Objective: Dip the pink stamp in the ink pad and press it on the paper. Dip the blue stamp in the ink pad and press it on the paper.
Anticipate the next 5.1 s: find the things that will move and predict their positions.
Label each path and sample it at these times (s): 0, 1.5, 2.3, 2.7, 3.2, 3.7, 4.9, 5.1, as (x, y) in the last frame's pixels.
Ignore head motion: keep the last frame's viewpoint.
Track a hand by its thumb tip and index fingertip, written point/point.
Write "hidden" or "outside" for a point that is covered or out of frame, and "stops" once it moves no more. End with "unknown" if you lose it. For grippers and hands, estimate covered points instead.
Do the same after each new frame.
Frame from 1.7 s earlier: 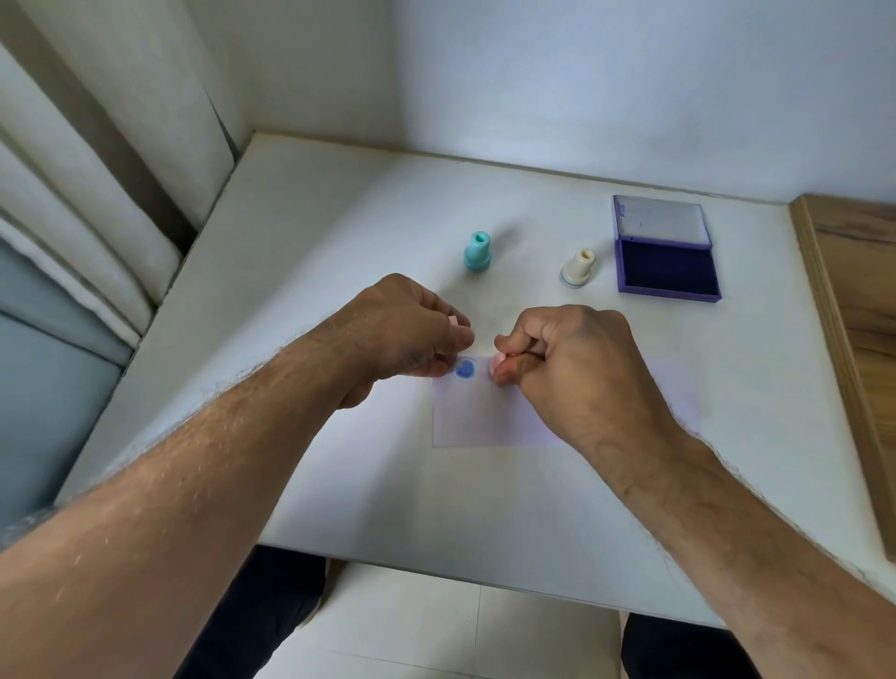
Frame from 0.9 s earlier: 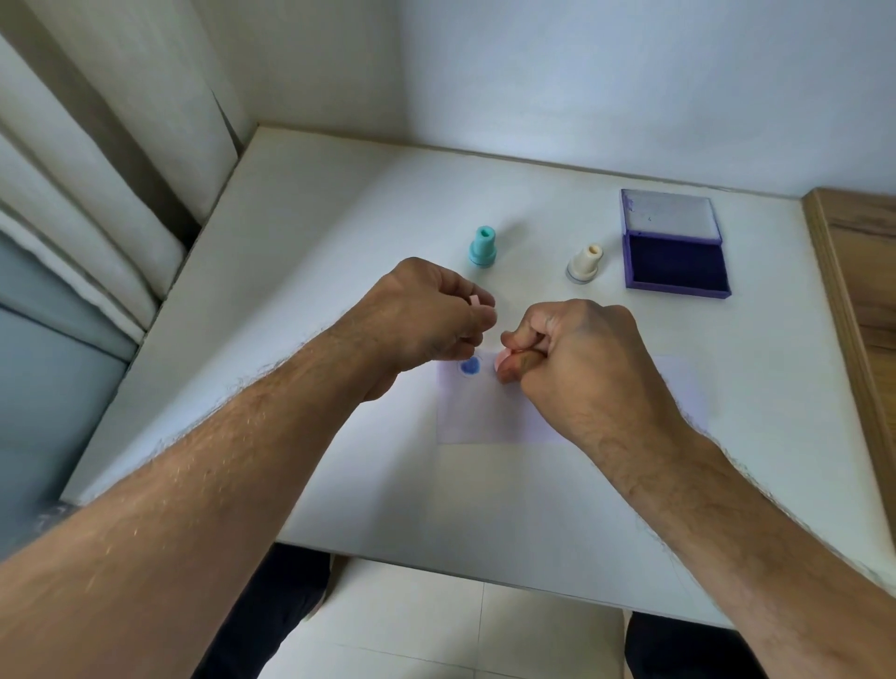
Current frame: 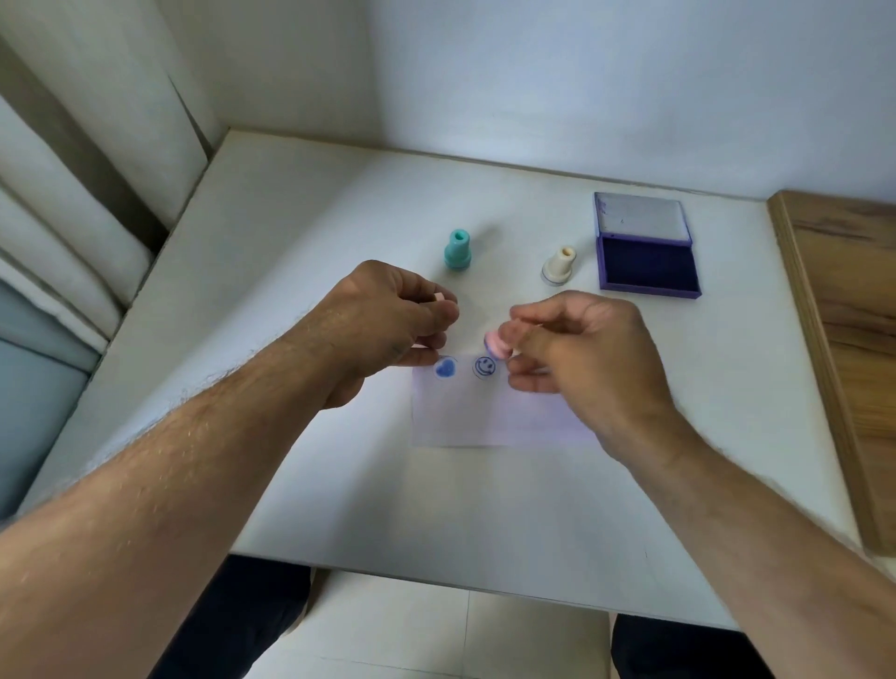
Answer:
pink stamp: (498, 342) (536, 298) (526, 301) (528, 300) (525, 288) (531, 263) hidden hidden
pink stamp cap: (440, 297) (512, 291) (504, 292) (507, 296) (509, 284) hidden hidden hidden
left hand: (451, 311)/(453, 314) (521, 313)/(510, 288) (518, 314)/(507, 286) (519, 327)/(511, 290) (501, 322)/(489, 295) (495, 373)/(468, 333) (432, 270)/(437, 261) (427, 266)/(426, 253)
right hand: (499, 331)/(507, 318) (536, 315)/(533, 283) (528, 315)/(528, 288) (534, 298)/(524, 297) (542, 283)/(526, 290) (533, 255)/(550, 240) (469, 248)/(465, 207) (469, 240)/(457, 194)

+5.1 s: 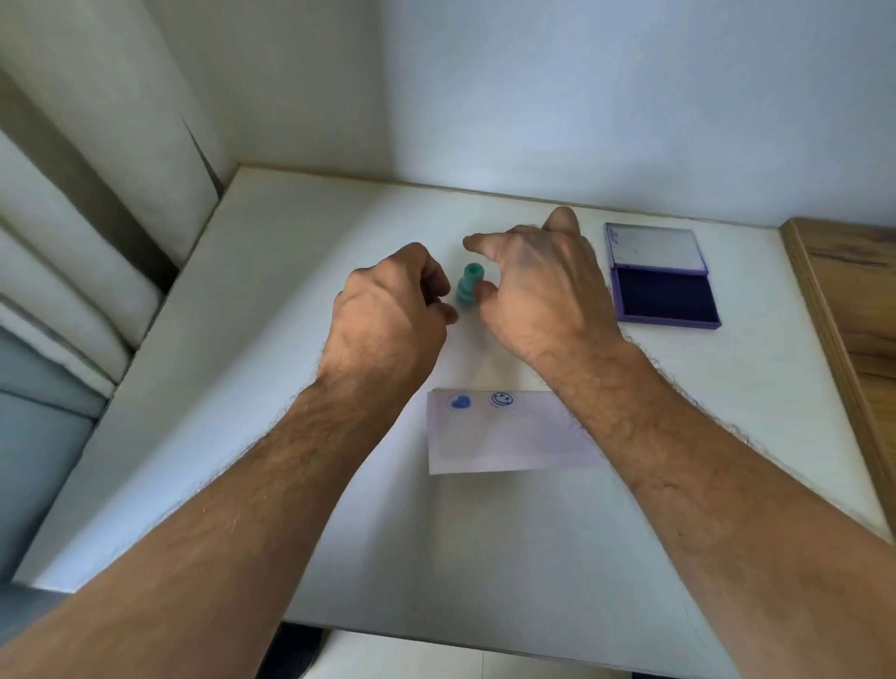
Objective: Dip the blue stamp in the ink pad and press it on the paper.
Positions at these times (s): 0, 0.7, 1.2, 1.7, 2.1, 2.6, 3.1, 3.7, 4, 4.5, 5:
turquoise blue stamp: (470, 283) (544, 287) (546, 286) (544, 292) (555, 285) (590, 264) (646, 239) (666, 290) (652, 294) stops
turquoise stamp cap: hidden (518, 288) (526, 285) (522, 288) (529, 269) (530, 260) (536, 261) (566, 284) (560, 288) (550, 289) (549, 286)
left hand: (442, 303)/(441, 289) (547, 318)/(537, 259) (543, 313)/(533, 269) (541, 316)/(541, 266) (536, 295)/(539, 246) (534, 291)/(536, 240) (541, 294)/(545, 241) (570, 312)/(580, 264) (565, 316)/(572, 270) (554, 317)/(564, 263) (560, 312)/(565, 264)
right hand: (484, 275)/(471, 230) (552, 291)/(560, 265) (553, 295)/(549, 274) (549, 304)/(550, 272) (560, 299)/(559, 268) (594, 283)/(588, 245) (651, 254)/(654, 218) (682, 281)/(674, 257) (675, 291)/(659, 266) (672, 277)/(660, 277) (693, 277)/(666, 280)

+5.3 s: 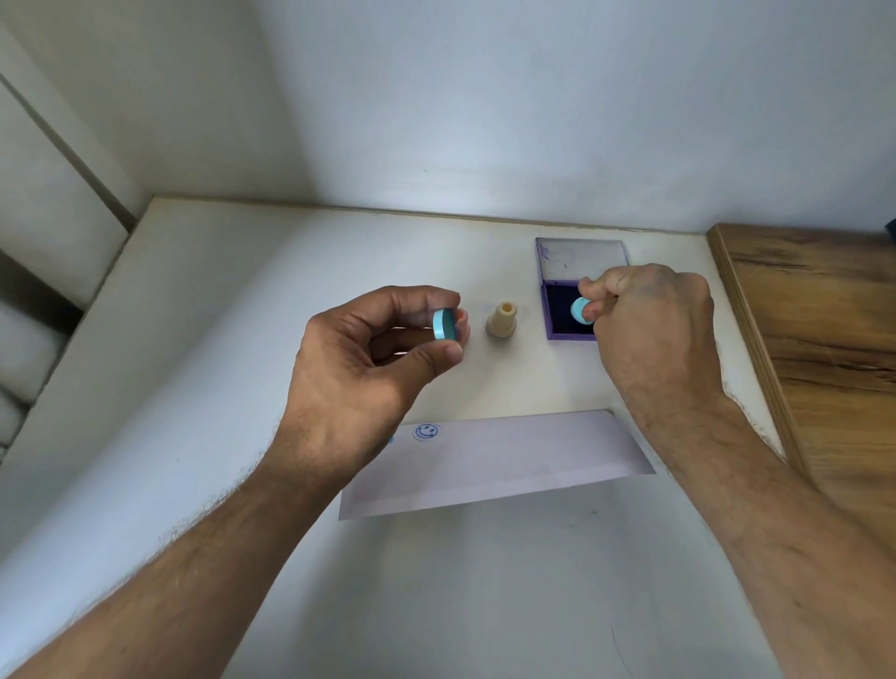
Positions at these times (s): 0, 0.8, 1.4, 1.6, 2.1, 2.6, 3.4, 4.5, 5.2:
turquoise blue stamp: (582, 309) (584, 300) (513, 409) (475, 411) (475, 428) (475, 431) (466, 433) (462, 434) (482, 379)
turquoise stamp cap: (445, 325) (414, 326) (406, 424) (414, 429) (400, 407) (410, 411) (406, 416) (412, 418) (420, 388)
left hand: (453, 351)/(460, 304) (446, 332)/(428, 305) (426, 437)/(431, 411) (430, 448)/(431, 433) (411, 432)/(418, 422) (418, 436)/(424, 431) (414, 445)/(423, 438) (416, 450)/(425, 441) (428, 413)/(433, 390)
right hand: (595, 298)/(587, 289) (593, 304)/(600, 267) (525, 402)/(530, 372) (478, 397)/(485, 366) (465, 418)/(469, 388) (461, 428)/(464, 396) (455, 426)/(457, 400) (453, 428)/(455, 407) (494, 372)/(492, 351)

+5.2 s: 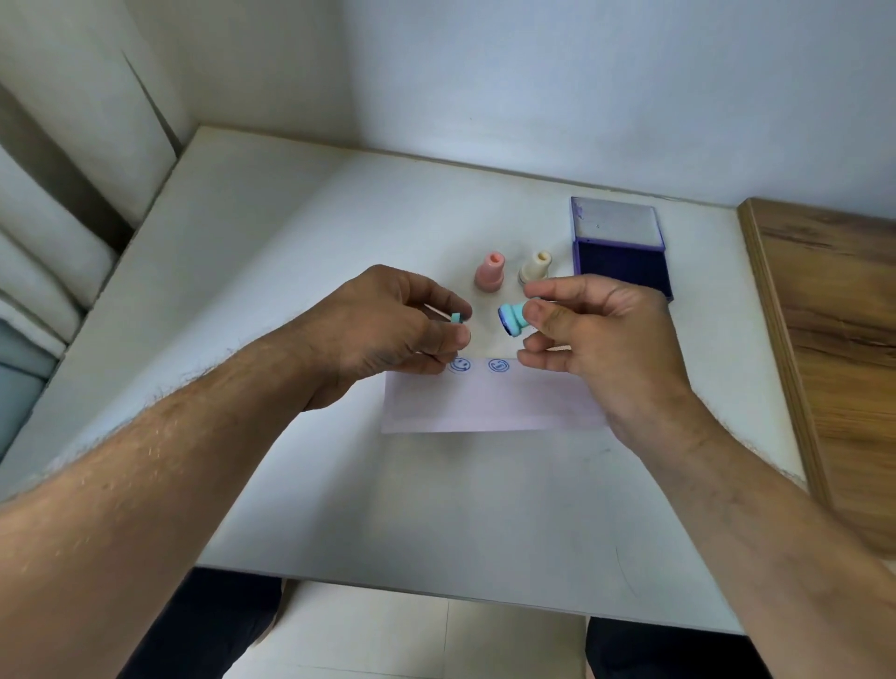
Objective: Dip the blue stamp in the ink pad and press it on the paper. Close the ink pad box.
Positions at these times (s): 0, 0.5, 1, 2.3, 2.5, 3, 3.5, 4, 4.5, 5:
turquoise blue stamp: (515, 316) (516, 301) (504, 303) (492, 307) (490, 301) (439, 248) (428, 264) (435, 257) hidden hidden
turquoise stamp cap: (456, 319) (466, 301) (477, 300) (468, 304) (466, 300) hidden hidden hidden hidden hidden
left hand: (464, 342)/(467, 323) (468, 328)/(468, 297) (485, 328)/(479, 296) (473, 326)/(474, 301) (487, 326)/(477, 299) (452, 264)/(442, 243) (441, 272)/(421, 250) (466, 254)/(407, 192) (550, 214)/(550, 225) (612, 199)/(580, 178)
right hand: (528, 310)/(527, 290) (528, 306)/(524, 280) (514, 315)/(511, 283) (503, 312)/(505, 276) (497, 306)/(501, 273) (507, 280)/(510, 256) (523, 275)/(521, 260) (530, 275)/(526, 262) (676, 250)/(664, 237) (625, 300)/(691, 238)

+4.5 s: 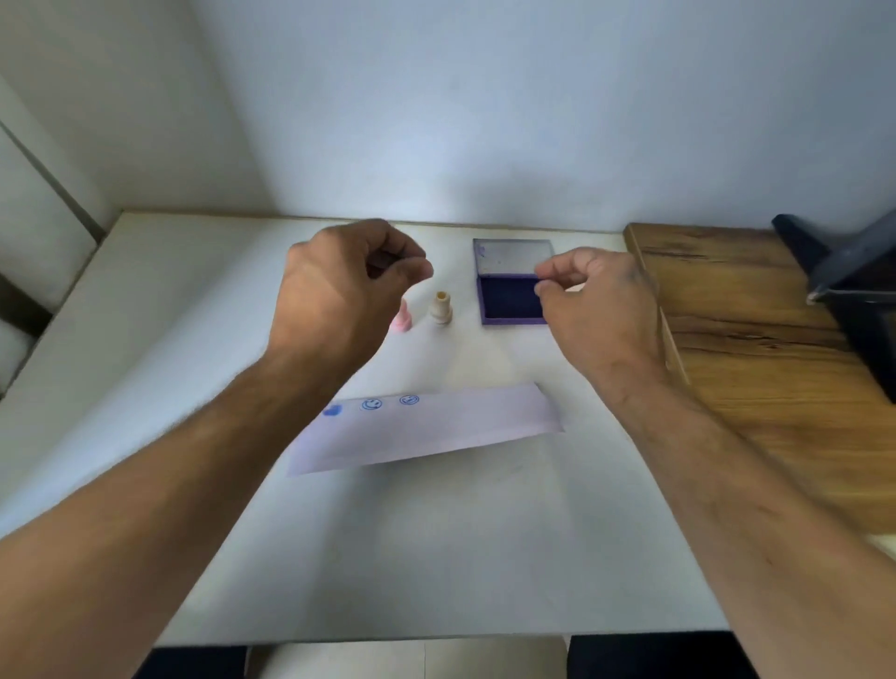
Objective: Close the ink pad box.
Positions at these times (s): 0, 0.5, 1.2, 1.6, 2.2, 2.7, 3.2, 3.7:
purple ink pad box: (511, 288) (511, 288) (521, 288) (521, 286) (522, 284) (522, 283) (530, 295) (539, 295)
left hand: (421, 260)/(423, 270) (502, 238)/(476, 223) (497, 269)/(479, 236) (494, 265)/(478, 249) (498, 267)/(493, 243) (499, 255)/(498, 231) (489, 306)/(507, 272) (492, 336)/(503, 278)
right hand: (548, 278)/(537, 267) (524, 326)/(577, 264) (520, 321)/(555, 278) (518, 317)/(554, 279) (517, 320)/(547, 284) (513, 320)/(545, 286) (550, 328)/(559, 290) (563, 311)/(550, 305)

